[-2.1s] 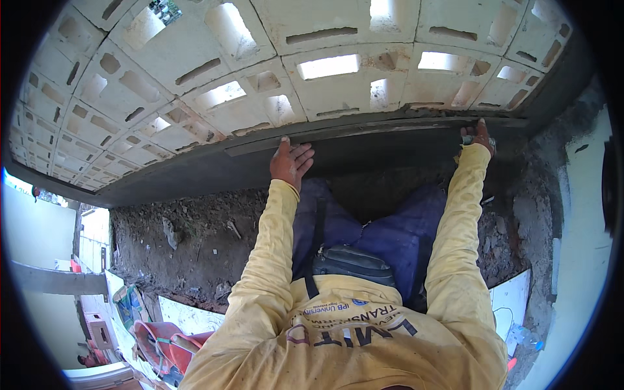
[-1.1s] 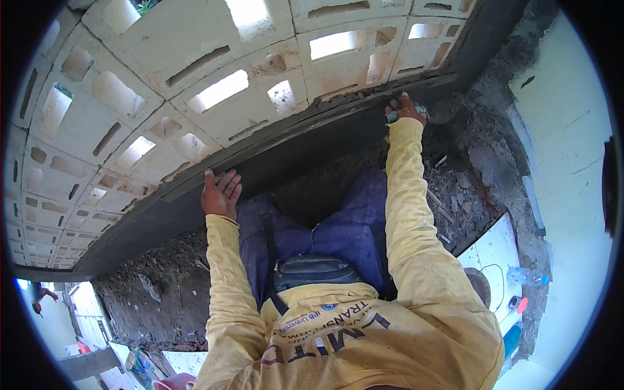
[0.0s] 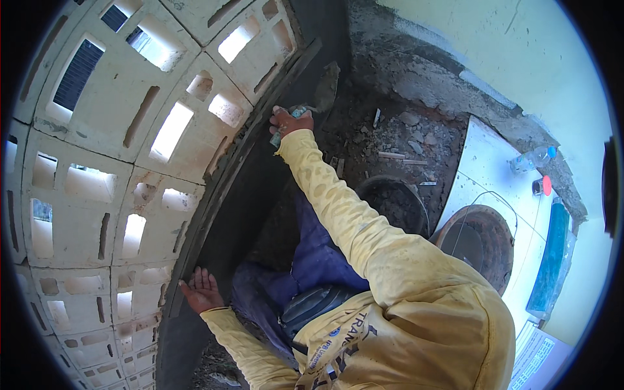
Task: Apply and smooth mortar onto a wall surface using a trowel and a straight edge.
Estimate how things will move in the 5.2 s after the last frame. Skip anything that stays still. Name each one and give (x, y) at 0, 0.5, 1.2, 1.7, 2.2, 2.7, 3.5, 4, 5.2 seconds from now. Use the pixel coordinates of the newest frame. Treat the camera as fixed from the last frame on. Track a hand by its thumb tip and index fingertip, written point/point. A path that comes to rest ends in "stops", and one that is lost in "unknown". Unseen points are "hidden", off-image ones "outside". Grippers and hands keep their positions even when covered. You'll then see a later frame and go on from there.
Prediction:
metal trowel with teal handle: (320, 99) (313, 105) (308, 105) (311, 103) (308, 108) (314, 105) (315, 102) (310, 105) (304, 110)
long wooden straight edge: (218, 193) (216, 207) (215, 210) (217, 207) (213, 209) (214, 209) (218, 196) (217, 184) (222, 180)
left hand: (178, 283)/(192, 273) (182, 279)/(197, 270) (181, 280)/(196, 272) (181, 279)/(196, 271) (181, 282)/(195, 275) (180, 282)/(193, 273) (177, 287)/(190, 277) (172, 289)/(186, 280) (216, 224)/(227, 222)
right hand: (274, 109)/(289, 111) (282, 105)/(283, 105) (283, 105)/(283, 104) (285, 106)/(285, 103) (278, 108)/(279, 107) (277, 107)/(280, 108) (268, 111)/(282, 112) (263, 112)/(274, 116) (262, 113)/(272, 119)

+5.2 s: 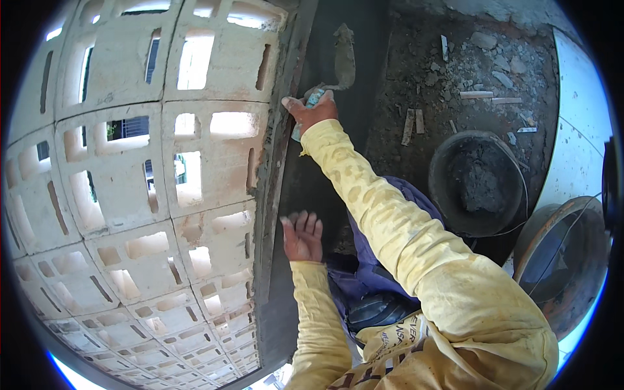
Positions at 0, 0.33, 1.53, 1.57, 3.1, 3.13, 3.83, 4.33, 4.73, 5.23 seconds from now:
metal trowel with teal handle: (341, 73) (344, 67) (293, 88) (293, 95) (361, 62) (374, 54) (466, 164) (467, 162) (468, 165) (468, 169)
long wooden straight edge: (273, 185) (272, 187) (288, 189) (288, 187) (291, 184) (290, 181) (279, 192) stops
left hand: (283, 224)/(297, 218) (282, 193)/(299, 187) (291, 181)/(305, 171) (291, 181)/(304, 171) (286, 176)/(307, 141) (286, 174)/(308, 139) (280, 180)/(295, 142) stops
right hand: (289, 100)/(310, 97) (291, 98)/(316, 92) (320, 93)/(326, 77) (322, 98)/(327, 81) (382, 69)/(401, 44) (399, 64)/(419, 40) (484, 168)/(487, 154) (475, 162)/(481, 157) (478, 162)/(483, 158) (487, 171)/(474, 160)

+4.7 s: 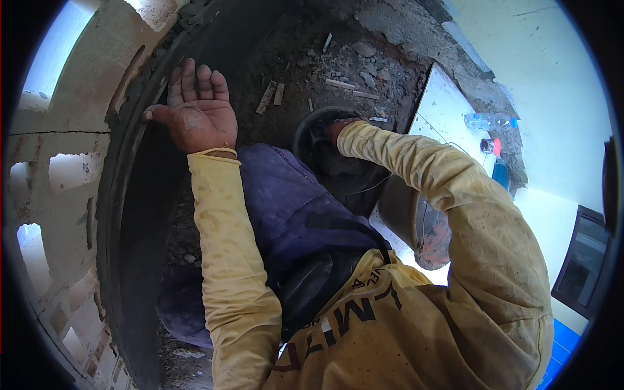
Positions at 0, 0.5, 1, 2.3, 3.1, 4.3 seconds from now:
metal trowel with teal handle: (320, 138) (329, 137) (325, 32) (241, 15) (345, 113) (330, 127)
long wooden straight edge: (134, 137) (133, 137) (139, 139) (147, 130) (138, 130) (135, 141)
right hand: (332, 135)/(334, 134) (350, 139)/(335, 131) (351, 68)/(348, 66) (273, 14)/(273, 32) (384, 144)/(370, 147) (336, 125)/(351, 123)

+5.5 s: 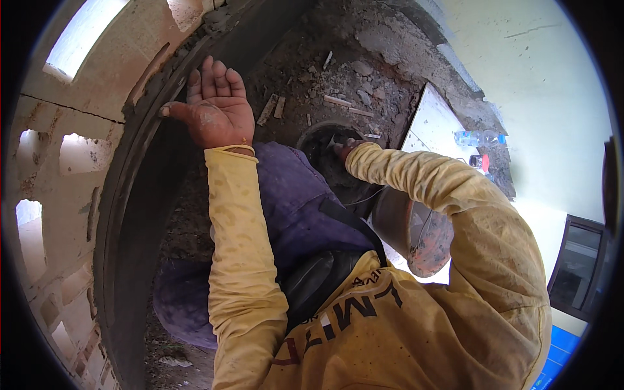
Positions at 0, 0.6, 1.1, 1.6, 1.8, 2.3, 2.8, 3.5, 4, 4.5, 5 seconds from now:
metal trowel with teal handle: (330, 145) (339, 136) (354, 61) outside (277, 0) (272, 10) (279, 32) (282, 4) (288, 22) outside outside
long wooden straight edge: (148, 134) (148, 134) (152, 135) (156, 130) (155, 130) (159, 129) (158, 127) (163, 125) (162, 123) (159, 126) (157, 130)
right hand: (335, 144)/(349, 144) (372, 147)/(360, 129) (371, 105)/(368, 80) (307, 17)/(288, 18) (299, 20)/(279, 22) (289, 33)/(276, 34) (302, 53)/(296, 53) (310, 7)/(306, 21) (316, 24)/(324, 35) (352, 7)/outside outside

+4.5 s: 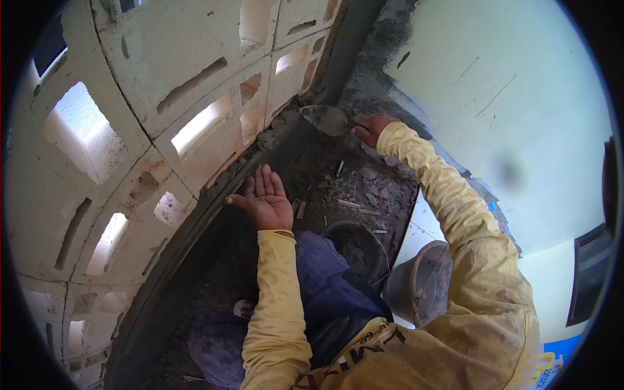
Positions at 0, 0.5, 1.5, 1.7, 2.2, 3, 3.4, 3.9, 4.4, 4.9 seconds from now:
metal trowel with teal handle: (331, 121) (330, 107) (312, 121) (310, 125) (333, 125) (328, 114) (339, 116) (307, 128) (299, 150) (311, 137)
right hand: (357, 129)/(357, 121) (356, 111)/(354, 101) (329, 119)/(335, 132) (326, 126)/(334, 138) (356, 131)/(358, 128) (348, 110)/(349, 106) (358, 114)/(361, 125) (325, 123)/(333, 138) (319, 145)/(326, 149) (345, 139)/(348, 135)

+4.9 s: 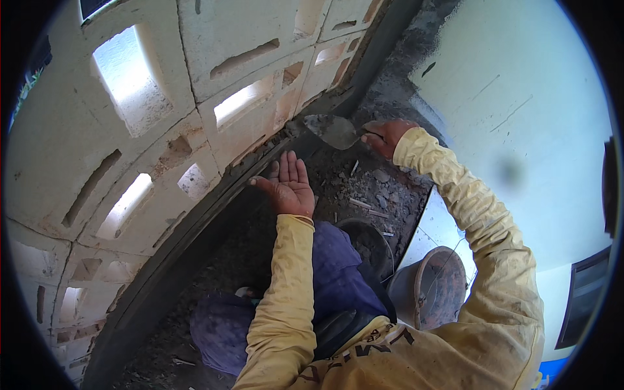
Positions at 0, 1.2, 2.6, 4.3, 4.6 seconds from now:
metal trowel with teal handle: (337, 132) (367, 101) (346, 112) (365, 105) (361, 113)
right hand: (370, 136)/(372, 133) (386, 106)/(387, 103) (358, 114)/(365, 129) (384, 103)/(386, 104) (382, 128)/(379, 135)

